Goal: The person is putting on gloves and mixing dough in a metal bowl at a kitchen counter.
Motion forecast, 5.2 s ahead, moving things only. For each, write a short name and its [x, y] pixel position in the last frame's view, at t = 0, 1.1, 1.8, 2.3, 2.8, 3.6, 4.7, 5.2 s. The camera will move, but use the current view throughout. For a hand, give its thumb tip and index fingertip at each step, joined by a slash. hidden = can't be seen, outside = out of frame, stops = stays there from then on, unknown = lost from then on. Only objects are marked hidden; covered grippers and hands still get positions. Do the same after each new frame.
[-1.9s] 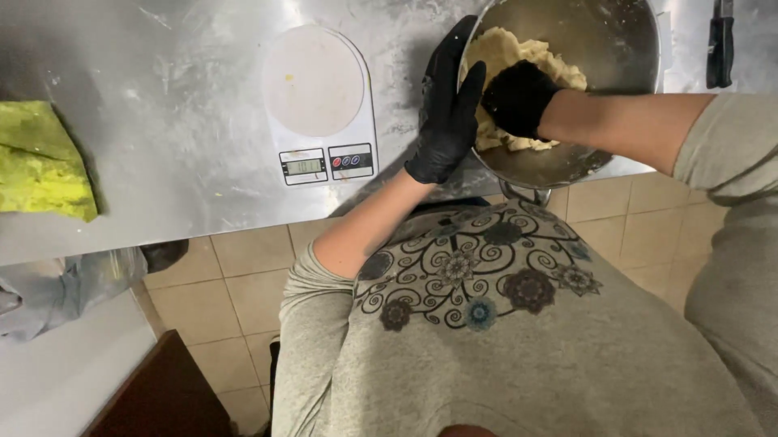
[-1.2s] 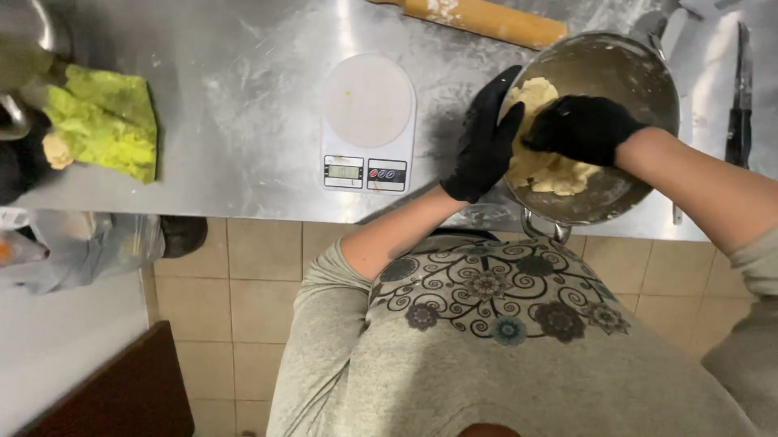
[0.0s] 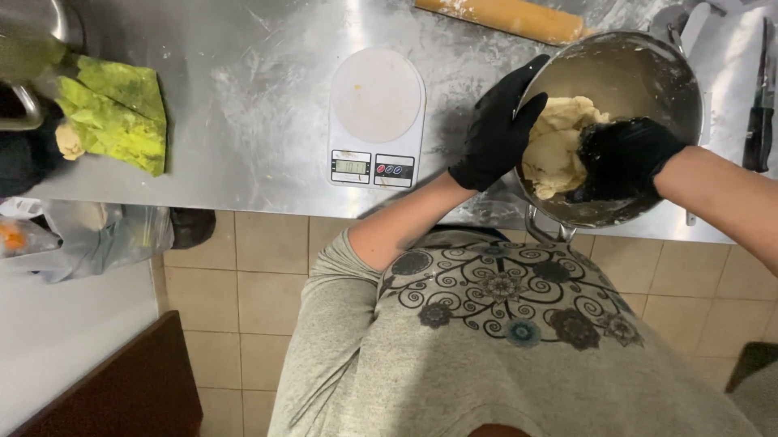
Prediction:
metal mixing bowl: [608, 130] [617, 126] [658, 121] [658, 121] [658, 121] [658, 121] [651, 158] [641, 161]
pale yellow dough: [563, 146] [570, 146] [640, 148] [640, 148] [640, 148] [640, 148] [590, 172] [574, 175]
left hand: [543, 97]/[542, 57] [568, 105]/[557, 57] [655, 209]/[669, 183] [655, 196]/[682, 171] [666, 199]/[684, 178] [646, 238]/[664, 234] [571, 228]/[564, 179] [561, 216]/[560, 181]
right hand: [586, 183]/[589, 159] [581, 153]/[581, 122] [734, 119]/[681, 71] [709, 120]/[694, 84] [703, 126]/[688, 100] [662, 131]/[687, 84] [539, 177]/[572, 105] [569, 156]/[569, 144]

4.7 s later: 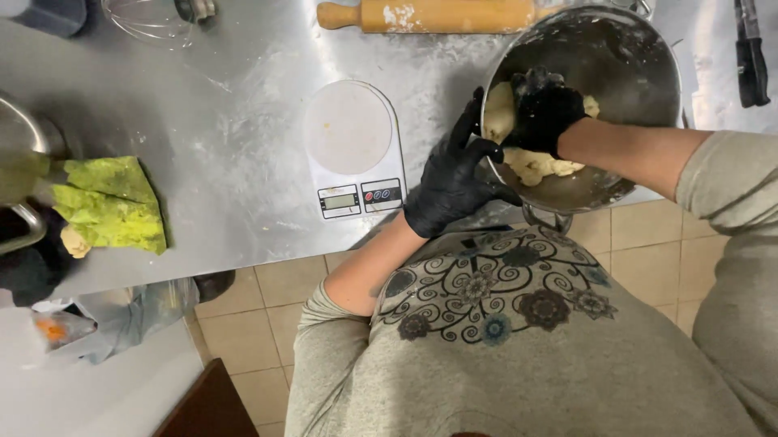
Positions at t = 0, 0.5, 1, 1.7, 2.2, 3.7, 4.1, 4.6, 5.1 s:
metal mixing bowl: [582, 109] [575, 114] [569, 120] [578, 124] [574, 106] [573, 103] [567, 109] [575, 107] [571, 104]
pale yellow dough: [535, 136] [523, 142] [546, 126] [527, 113] [527, 94] [510, 123] [511, 142] [517, 138] [524, 142]
right hand: [499, 151]/[513, 75] [523, 124]/[522, 112] [561, 138]/[542, 105] [527, 183]/[537, 164] [516, 157]/[523, 146] [491, 113]/[495, 105] [539, 132]/[522, 119] [519, 163]/[507, 132] [521, 138]/[519, 127]

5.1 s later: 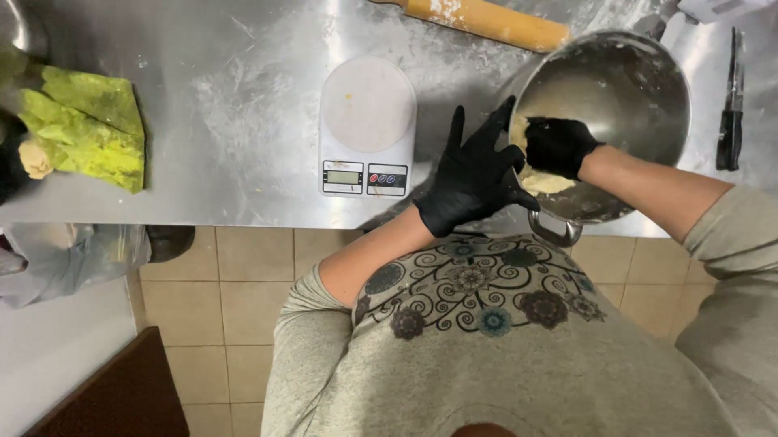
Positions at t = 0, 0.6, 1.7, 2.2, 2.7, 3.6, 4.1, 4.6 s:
metal mixing bowl: [598, 126] [597, 139] [599, 136] [597, 146] [595, 140] [598, 135] [606, 131] [606, 131]
pale yellow dough: [535, 155] [568, 139] [538, 136] [555, 127] [540, 127] [593, 142] stops
left hand: [530, 196]/[511, 163] [532, 206]/[525, 154] [528, 196]/[518, 158] [533, 206]/[517, 159] [530, 202]/[524, 149] [527, 202]/[519, 145] [579, 135]/[594, 104] [569, 152]/[564, 138]
right hand: [532, 151]/[531, 140] [565, 148]/[547, 129] [543, 144]/[543, 127] [558, 117]/[559, 101] [543, 103]/[547, 88] [579, 120]/[578, 93] [604, 99]/[566, 88] [543, 146]/[549, 93]

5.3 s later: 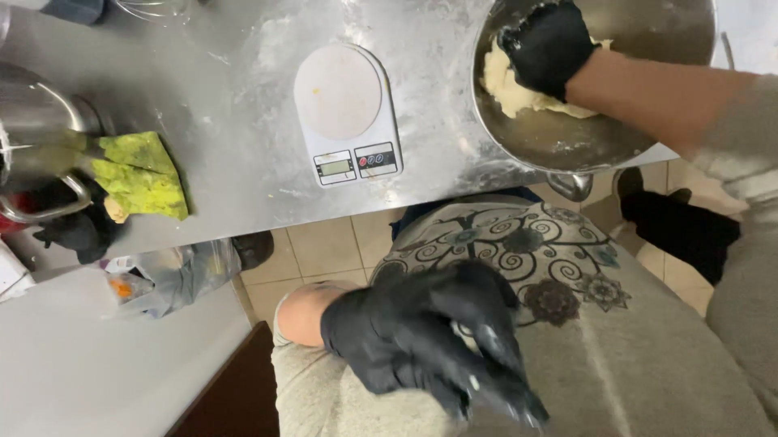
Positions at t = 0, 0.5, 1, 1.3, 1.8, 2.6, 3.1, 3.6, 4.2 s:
metal mixing bowl: [593, 70] [555, 82] [530, 88] [535, 58] [529, 68] [522, 69] [528, 60] [524, 80] [533, 94]
pale yellow dough: [529, 80] [515, 62] [495, 85] [506, 67] [520, 109] [478, 76] [492, 60] [483, 77] [501, 106]
left hand: [445, 391]/[485, 378] [446, 124]/[422, 75] [434, 59]/[427, 16] [464, 128]/[423, 68] [491, 109]/[461, 54] [484, 98]/[451, 48] [485, 107]/[452, 54] [486, 102]/[459, 53] [473, 99]/[456, 56]
right hand: [528, 78]/[517, 62] [468, 112]/[458, 88] [500, 132]/[492, 124] [533, 93]/[532, 64] [511, 94]/[507, 64] [523, 113]/[506, 104] [507, 100]/[519, 37] [516, 76]/[515, 41] [556, 132]/[532, 94]

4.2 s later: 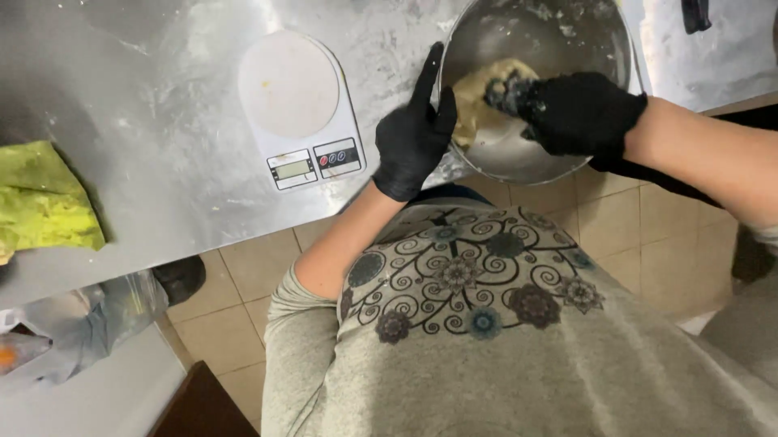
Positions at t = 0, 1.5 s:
pale yellow dough: [489, 97] [489, 80]
right hand: [525, 124]/[501, 87] [520, 102]/[509, 92]

